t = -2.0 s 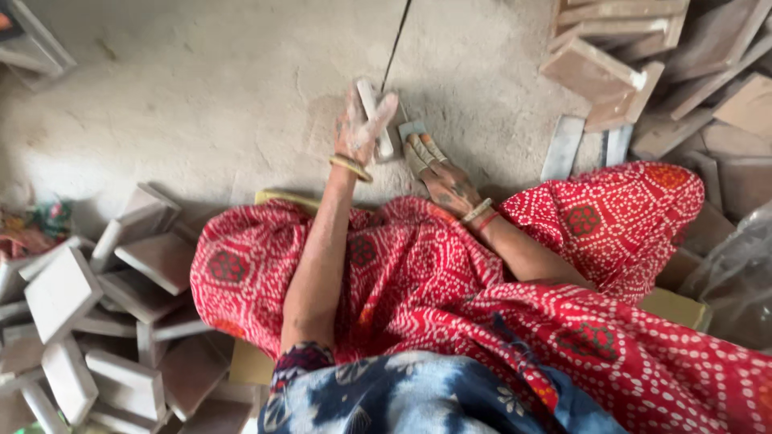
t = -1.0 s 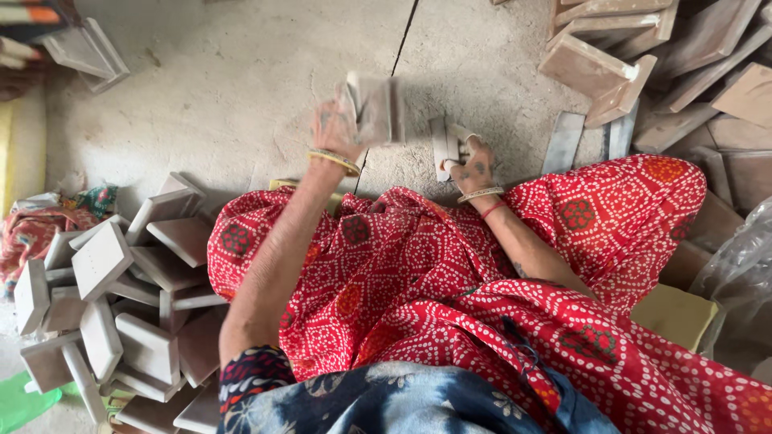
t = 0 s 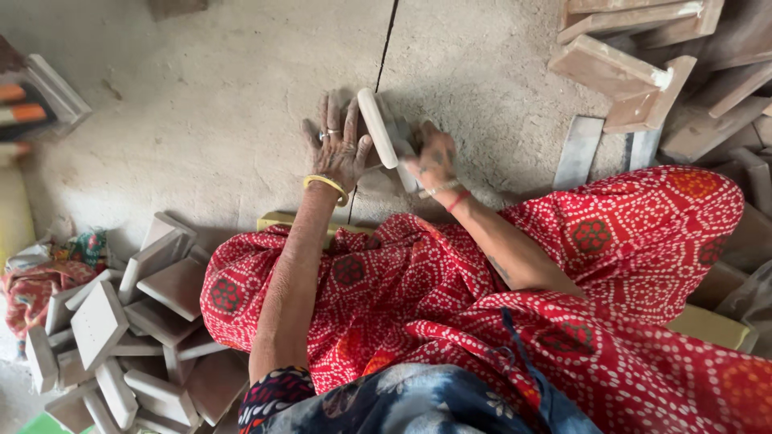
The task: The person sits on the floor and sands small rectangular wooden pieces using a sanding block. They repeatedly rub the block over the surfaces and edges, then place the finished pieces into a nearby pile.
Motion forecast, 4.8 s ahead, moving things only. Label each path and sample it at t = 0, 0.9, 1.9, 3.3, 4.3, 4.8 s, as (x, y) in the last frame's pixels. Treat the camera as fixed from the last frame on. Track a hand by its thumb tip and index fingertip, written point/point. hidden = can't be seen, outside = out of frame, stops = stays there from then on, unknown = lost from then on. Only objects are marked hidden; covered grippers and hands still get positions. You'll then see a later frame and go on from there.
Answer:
L-shaped wooden piece: (376, 130) (389, 141) (390, 136) (391, 138) (391, 124) (392, 131)
flat grey sanding block: (409, 166) (415, 166) (403, 109) (406, 126) (417, 172) (427, 182)
left hand: (370, 138)/(353, 101) (384, 134)/(372, 106) (383, 133)/(371, 104) (384, 131)/(371, 102) (387, 122)/(376, 92) (405, 117)/(380, 75)
right hand: (394, 140)/(404, 131) (404, 143)/(417, 137) (402, 116)/(413, 101) (401, 122)/(412, 112) (415, 156)/(419, 139) (425, 172)/(431, 156)

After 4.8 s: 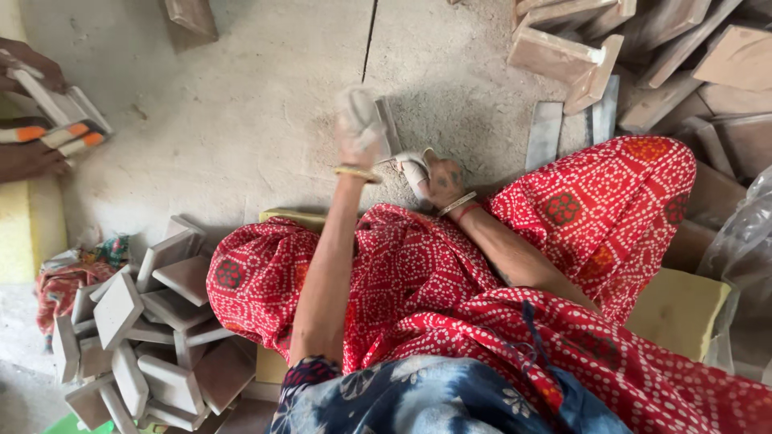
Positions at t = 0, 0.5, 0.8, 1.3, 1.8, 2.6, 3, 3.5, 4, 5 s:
L-shaped wooden piece: (375, 127) (359, 128) (353, 131) (345, 136) (339, 141) (335, 143) (338, 141) (337, 142) (340, 140) (349, 133)
flat grey sanding block: (414, 176) (400, 162) (388, 116) (380, 112) (384, 124) (367, 118) (390, 148) (393, 161) (394, 139) (421, 174)
left hand: (385, 113)/(362, 78) (365, 135)/(344, 110) (359, 138)/(342, 110) (341, 149)/(326, 116) (335, 147)/(314, 116) (336, 131)/(303, 125) (339, 124)/(310, 122) (328, 127)/(308, 115) (339, 124)/(316, 124) (340, 120)/(315, 119)
right hand: (411, 167)/(415, 152) (389, 144)/(411, 146) (376, 111)/(392, 113) (379, 102)/(383, 86) (389, 116)/(389, 100) (373, 100)/(368, 88) (396, 132)/(391, 114) (390, 142)/(394, 123) (396, 123)/(395, 101) (420, 159)/(419, 134)

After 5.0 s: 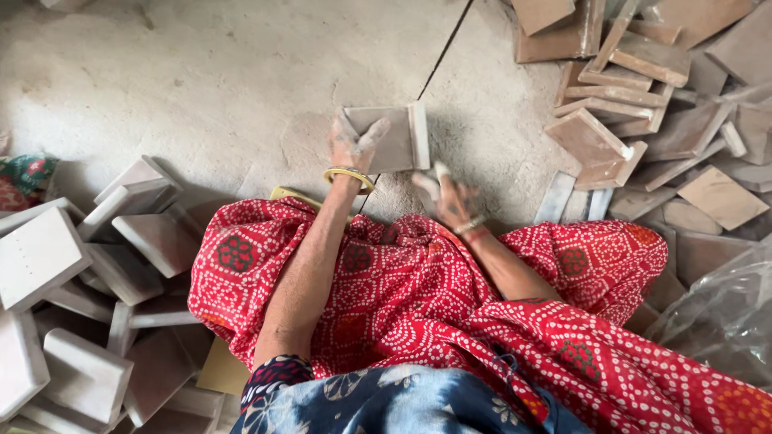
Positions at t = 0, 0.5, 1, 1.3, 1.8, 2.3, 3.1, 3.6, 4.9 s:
L-shaped wooden piece: (386, 137) (387, 136) (385, 132) (377, 134) (375, 133) (387, 130) (377, 128) (386, 130) (415, 135)
flat grey sanding block: (428, 199) (423, 144) (417, 161) (411, 167) (406, 118) (424, 155) (412, 121) (421, 195) (425, 171)
left hand: (387, 122)/(353, 111) (394, 119)/(357, 107) (388, 114)/(355, 101) (383, 117)/(349, 99) (383, 117)/(357, 103) (392, 111)/(362, 94) (391, 112)/(353, 91) (389, 116)/(360, 98) (413, 135)/(393, 132)
right hand: (431, 185)/(439, 162) (433, 127)/(435, 111) (429, 145)/(431, 131) (422, 156)/(426, 136) (420, 114)/(423, 99) (434, 141)/(439, 117) (425, 102)/(427, 86) (414, 182)/(422, 153) (433, 144)/(437, 126)

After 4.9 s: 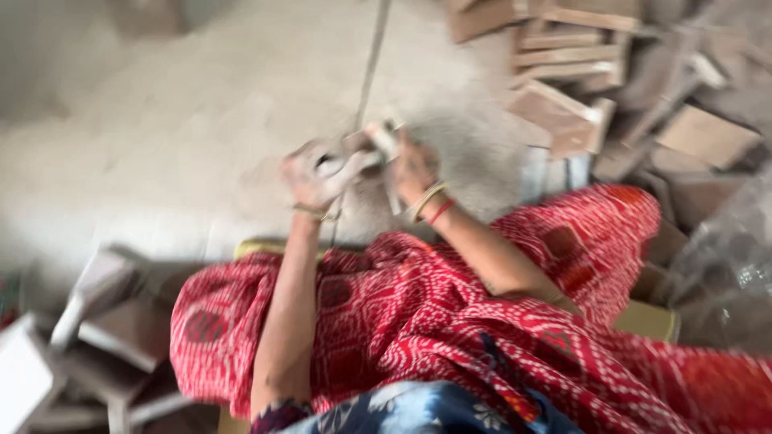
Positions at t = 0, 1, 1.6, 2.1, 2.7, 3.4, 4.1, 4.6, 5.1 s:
flat grey sanding block: (391, 178) (395, 195) (416, 169) (414, 168) (416, 154) (383, 122) (386, 132) (406, 206) (383, 115)
left hand: (360, 155)/(339, 158) (351, 156)/(328, 167) (377, 167)/(353, 161) (389, 158)/(364, 153) (383, 157)/(364, 144) (355, 158)/(336, 163) (349, 150)/(332, 163) (350, 153)/(334, 162) (356, 156)/(336, 160)
right hand: (391, 149)/(391, 130) (387, 161)/(397, 129) (395, 142)/(414, 104) (403, 138)/(417, 108) (407, 134)/(415, 110) (389, 102)/(384, 83) (390, 113)/(383, 93) (391, 188)/(402, 152) (385, 93)/(387, 78)

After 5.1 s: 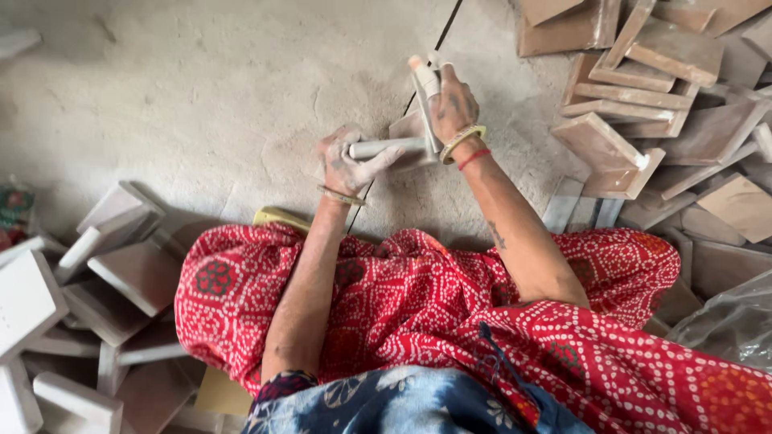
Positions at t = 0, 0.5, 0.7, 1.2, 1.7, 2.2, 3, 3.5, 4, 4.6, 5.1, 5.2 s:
L-shaped wooden piece: (402, 143) (407, 142) (408, 141) (417, 141) (423, 147) (418, 144) (417, 146) (366, 155) (371, 156) stops
flat grey sanding block: (427, 111) (429, 109) (441, 168) (451, 167) (457, 164) (448, 169) (483, 196) (426, 197) (422, 181) (406, 134) (399, 103) (407, 119)
left hand: (396, 148)/(374, 147) (407, 145)/(379, 149) (414, 146)/(387, 147) (423, 157)/(403, 141) (430, 161)/(410, 146) (420, 154)/(402, 140) (407, 164)/(404, 156) (364, 150)/(318, 124) (368, 140)/(344, 139) (368, 142)/(343, 137) (370, 140)/(351, 142) (370, 138)/(348, 141)
right hand: (435, 89)/(440, 75) (438, 91)/(448, 72) (441, 143)/(453, 125) (451, 145)/(471, 115) (452, 144)/(473, 120) (445, 138)/(465, 113) (484, 167)/(516, 149) (416, 166)/(427, 145) (425, 157)/(424, 134) (412, 124)/(419, 90) (409, 88)/(410, 68) (417, 114)/(419, 88)

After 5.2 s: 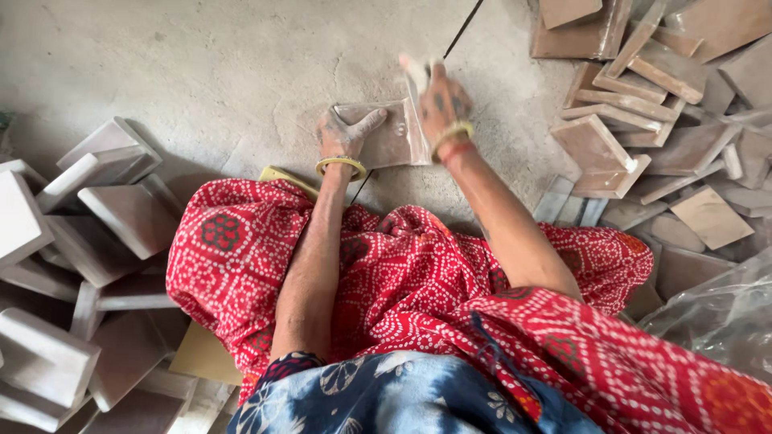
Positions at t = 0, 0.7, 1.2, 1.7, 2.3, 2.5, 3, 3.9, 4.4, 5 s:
L-shaped wooden piece: (382, 134) (387, 131) (387, 131) (390, 130) (387, 131) (390, 126) (387, 129) (427, 125) stops
flat grey sanding block: (417, 102) (418, 95) (419, 88) (418, 78) (423, 97) (428, 172) (429, 142) (476, 190) (470, 187) (461, 185)
left hand: (382, 113)/(358, 115) (386, 116)/(360, 111) (384, 113)/(364, 109) (386, 113)/(364, 109) (387, 110)/(366, 108) (386, 109)/(365, 105) (390, 115)/(367, 100) (446, 115)/(403, 92) (467, 208)/(451, 173) (451, 185)/(461, 173)
right hand: (428, 98)/(433, 73) (431, 81)/(439, 56) (433, 83)/(438, 64) (431, 73)/(438, 54) (435, 95)/(441, 73) (432, 161)/(444, 136) (436, 139)/(445, 118) (488, 156)/(494, 140) (481, 171)/(480, 161) (478, 174)/(482, 161)

